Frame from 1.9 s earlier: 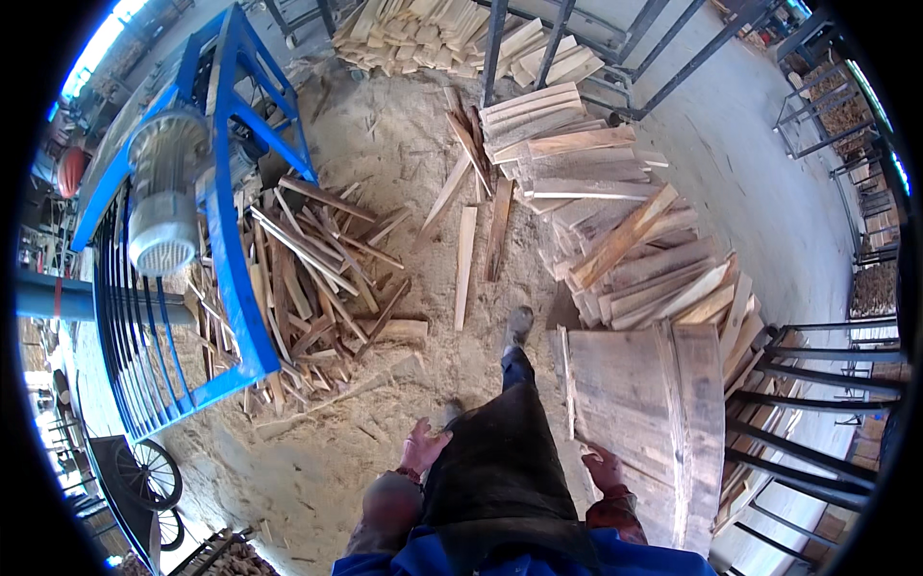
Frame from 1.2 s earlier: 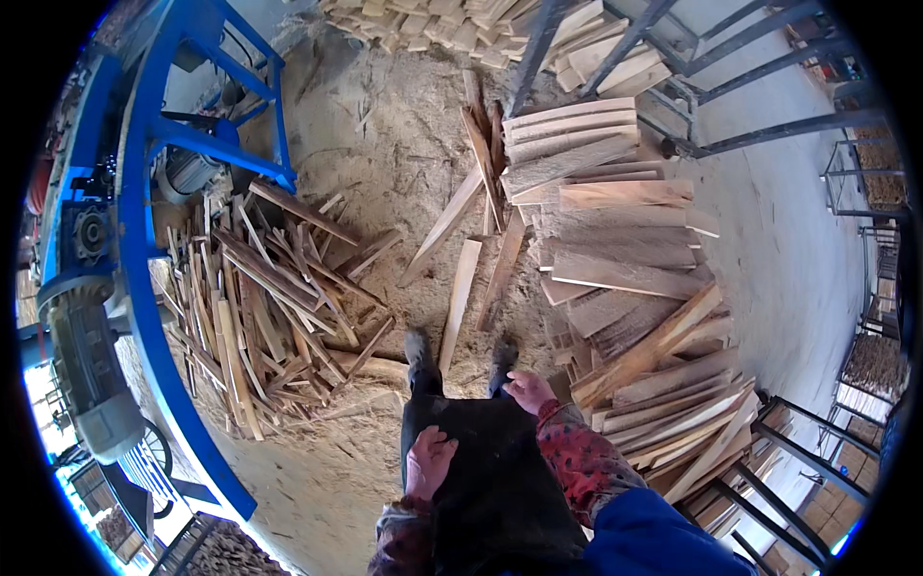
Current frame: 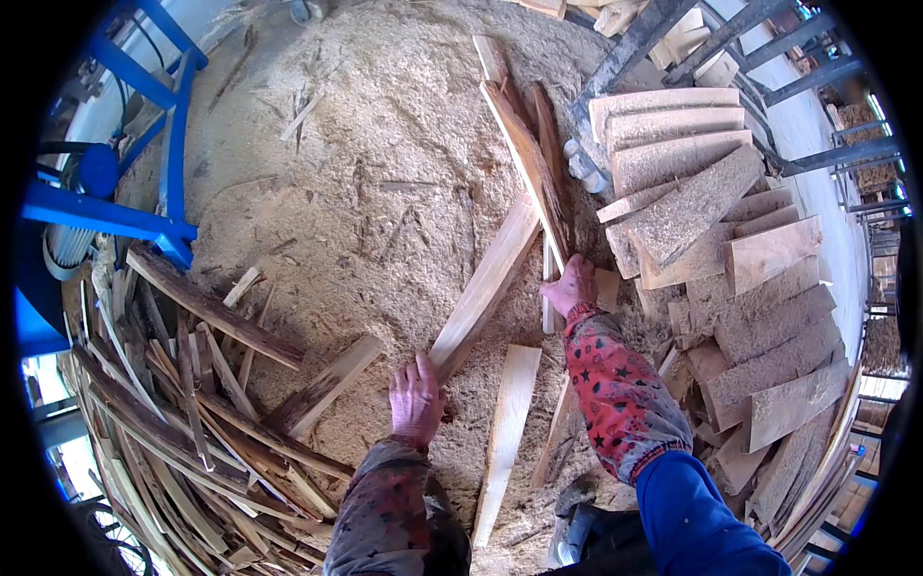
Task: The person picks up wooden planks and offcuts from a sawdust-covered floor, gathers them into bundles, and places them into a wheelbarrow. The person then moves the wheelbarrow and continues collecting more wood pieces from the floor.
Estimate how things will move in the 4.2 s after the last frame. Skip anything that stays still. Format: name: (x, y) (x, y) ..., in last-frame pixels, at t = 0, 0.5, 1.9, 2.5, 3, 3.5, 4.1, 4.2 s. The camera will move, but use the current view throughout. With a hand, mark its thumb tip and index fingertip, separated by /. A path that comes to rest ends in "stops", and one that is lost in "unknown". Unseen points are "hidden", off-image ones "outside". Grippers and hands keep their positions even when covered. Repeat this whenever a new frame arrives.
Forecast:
pale tapered wooden plank: (485, 285) (455, 324) (360, 313) (361, 326) (372, 356) (411, 386) (427, 425) (428, 433)
bark-edged wood slabs: (529, 170) (526, 185) (395, 328) (394, 335) (400, 368) (433, 387) (455, 430) (458, 444)
wavy-edged wood slab: (499, 75) (499, 75) (512, 128) (516, 177) (502, 405) stops
flat brown plank: (564, 403) (564, 403) (564, 403) (564, 403) (564, 403) (587, 370) (613, 409) (617, 415)
left hand: (437, 392)/(415, 351) (410, 447)/(401, 416) (392, 416)/(398, 399) (387, 418)/(389, 404) (390, 413)/(391, 405) (420, 441)/(423, 423) (429, 490)/(432, 471) (435, 506)/(436, 487)
right hand: (543, 286)/(574, 264) (539, 274)/(550, 275) (526, 224)/(546, 213) (527, 279)/(533, 285) (527, 491)/(548, 481) (550, 440)/(564, 433) (582, 443)/(574, 448) (581, 449)/(576, 451)

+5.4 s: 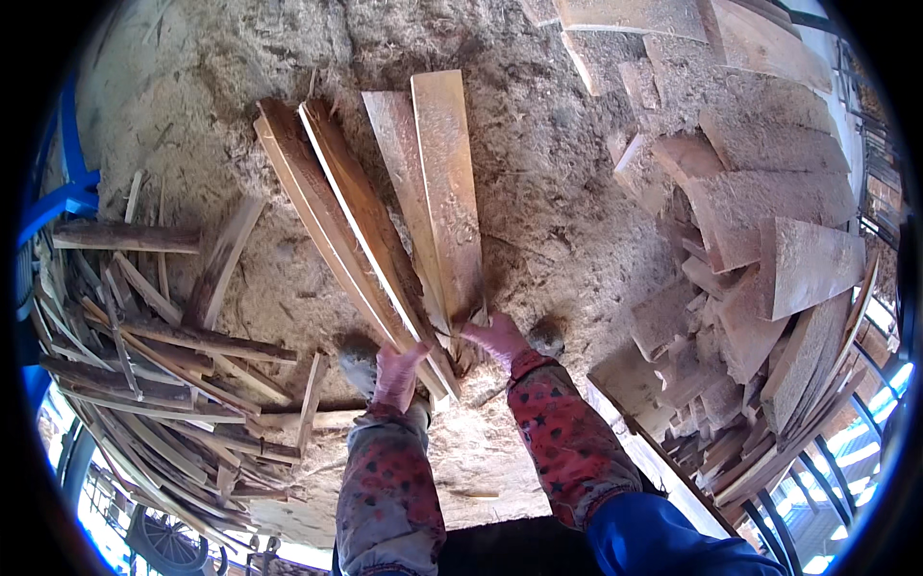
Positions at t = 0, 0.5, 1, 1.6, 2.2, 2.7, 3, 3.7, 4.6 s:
pale tapered wooden plank: (329, 238) (330, 255) (374, 307) (460, 454) outside outside outside outside outside
bark-edged wood slabs: (378, 242) (375, 254) (419, 287) (509, 441) outside outside outside outside outside
flat brown plank: (448, 194) (433, 214) (360, 438) outside hidden outside outside outside outside
flat pale plank: hidden (449, 451) (508, 499) outside outside outside outside outside outside
left hand: (429, 343)/(413, 322) (440, 353)/(428, 337) (470, 375)/(477, 352) (550, 494)/(550, 475) outside outside outside outside outside
right hand: (454, 330)/(475, 308) (467, 345)/(467, 332) (512, 388)/(506, 345) (595, 524)/(590, 478) outside outside outside outside outside

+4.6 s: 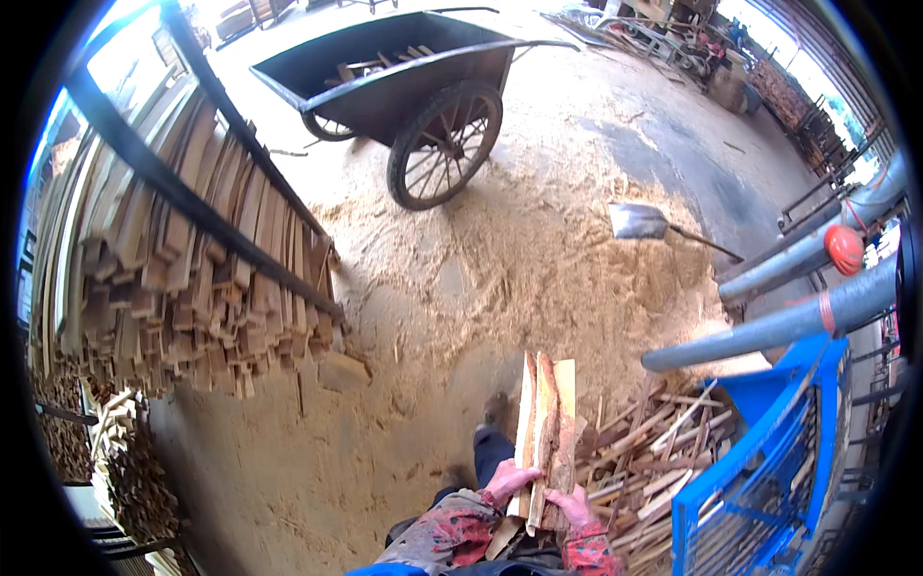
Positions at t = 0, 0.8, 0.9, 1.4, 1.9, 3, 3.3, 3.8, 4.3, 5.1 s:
pale tapered wooden plank: (524, 429) (454, 55) (428, 12) hidden hidden hidden hidden hidden hidden hidden
bark-edged wood slabs: (545, 435) (477, 55) (447, 9) hidden hidden hidden hidden hidden hidden hidden
flat brown plank: (564, 429) (502, 37) (477, 1) hidden hidden hidden hidden hidden hidden hidden
flat pale plank: (503, 537) (481, 154) (456, 74) hidden hidden hidden hidden hidden hidden hidden
short wood block: (346, 366) (346, 366) (346, 366) (346, 366) (346, 366) (346, 366) (346, 366) (352, 363) (422, 324) (373, 24)
left hand: (542, 472)/(540, 471) (487, 82)/(493, 85) (438, 25)/(456, 32) (369, 379)/(364, 389) (374, 434)/(370, 446) (368, 384)/(367, 389) (369, 389)/(369, 393) (357, 366)/(354, 375) (417, 357)/(419, 358) (386, 172)/(396, 181)
right hand: (547, 493)/(549, 481) (521, 69)/(538, 78) outside/(520, 7) (482, 291)/(492, 294) (486, 385)/(491, 384) (450, 410)/(451, 407) (450, 411)/(451, 410) (459, 407)/(458, 400) (451, 425)/(451, 428) (475, 436)/(476, 440)

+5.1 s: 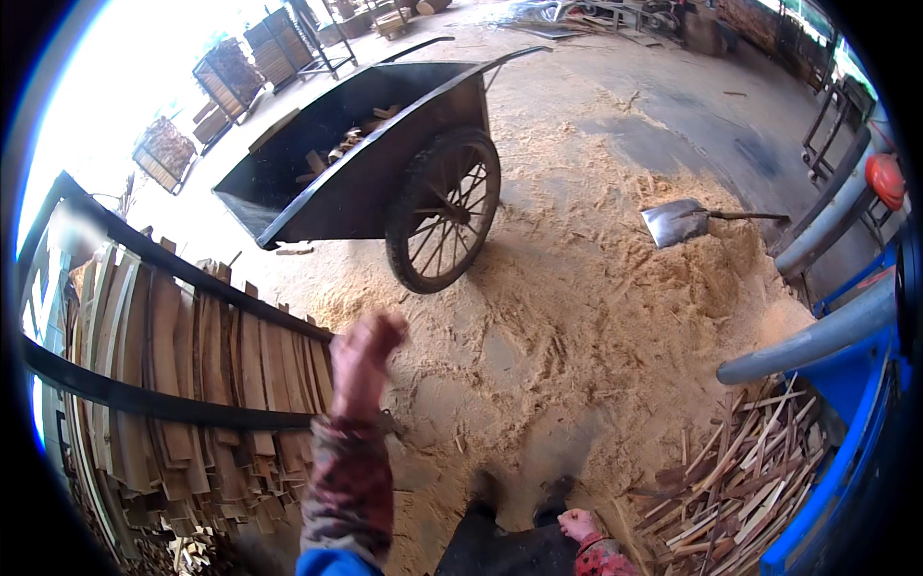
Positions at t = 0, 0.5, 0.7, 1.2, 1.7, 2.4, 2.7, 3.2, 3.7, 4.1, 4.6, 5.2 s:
reddish bark-covered strip: hidden (759, 476) (759, 476) (759, 476) (759, 476) (759, 476) (759, 476) (759, 476) (760, 480) (754, 480) (735, 478) (724, 483)
left hand: (369, 322)/(388, 321) (531, 499)/(532, 500) (507, 481)/(506, 483) (556, 493)/(554, 495) (603, 505)/(600, 509) (630, 453)/(627, 456) (650, 456)/(646, 457) (661, 454)/(653, 455) (702, 439)/(695, 433) (711, 445)/(699, 431) (712, 449)/(696, 448) (711, 460)/(702, 451)
right hand: (558, 517)/(561, 519) (584, 544)/(587, 547) (567, 561)/(569, 564) (590, 564)/(589, 566) (631, 557)/(629, 562) (638, 546)/(638, 548) (669, 556)/(670, 559) (705, 547)/(710, 546) (730, 488)/(736, 496) (718, 505)/(724, 506) (684, 499)/(697, 499) (732, 553)/(744, 560)

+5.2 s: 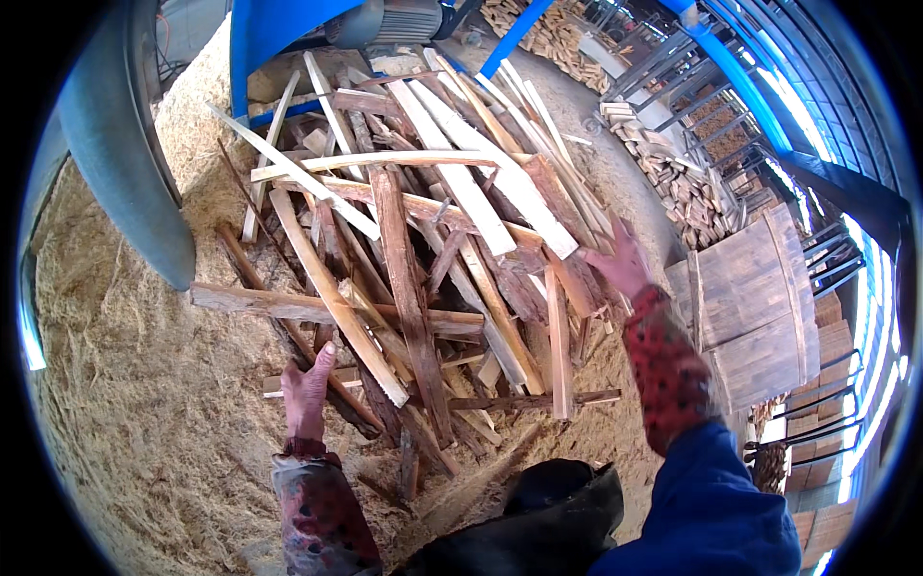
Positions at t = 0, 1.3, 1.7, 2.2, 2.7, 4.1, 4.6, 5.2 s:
handful of long wood offcuts: (565, 230) (597, 251) (640, 258) (428, 221) (354, 261) stops
large bundle of wood offcuts: (404, 288) (404, 288) (404, 288) (404, 288) (404, 288) (389, 296) (382, 299) (390, 306)
left hand: (333, 346)/(316, 352) (331, 353)/(319, 360) (317, 350)/(311, 363) (300, 341)/(307, 356) (304, 333)/(304, 349) (296, 330)/(317, 327) (300, 340)/(313, 335) (310, 338)/(324, 335)
right hand: (587, 250)/(609, 216) (606, 281)/(619, 252) (648, 310)/(646, 269) (459, 258)/(468, 225) (523, 214)/(546, 189) (444, 311)/(467, 265) (438, 351)/(465, 288) (485, 333)/(507, 325)

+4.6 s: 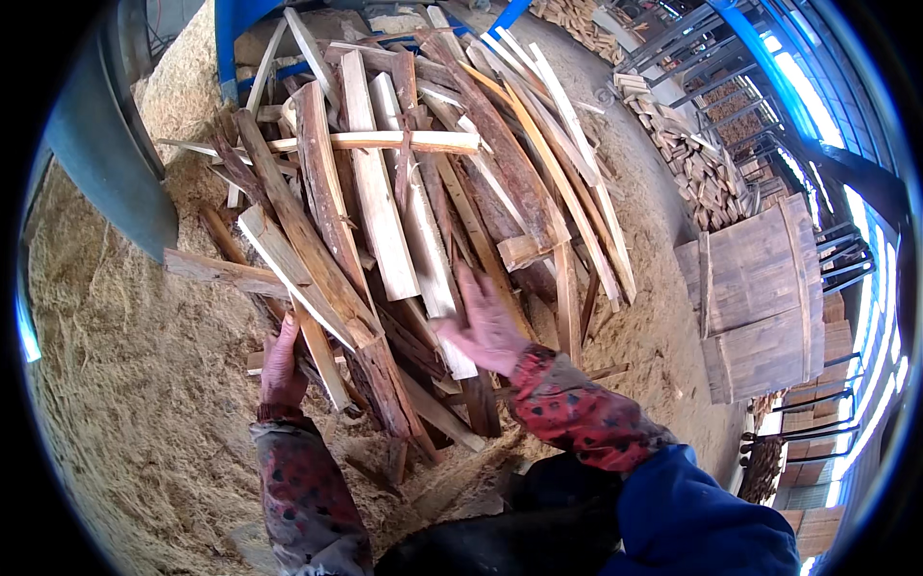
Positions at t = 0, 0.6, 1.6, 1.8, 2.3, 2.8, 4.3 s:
large bundle of wood offcuts: (378, 266) (377, 281) (333, 295) (322, 301) (337, 310) (327, 308) outside
left hand: (287, 312)/(302, 306) (298, 309)/(314, 305) (235, 319)/(265, 319) (230, 310)/(258, 304) (274, 286)/(278, 297) (265, 290)/(281, 296) (403, 575)/(395, 543)
right hand: (436, 325)/(469, 256) (490, 306)/(514, 298) (441, 297)/(441, 305) (445, 278)/(440, 284) (463, 275)/(419, 291) (426, 296)/(417, 297) (597, 549)/(588, 515)

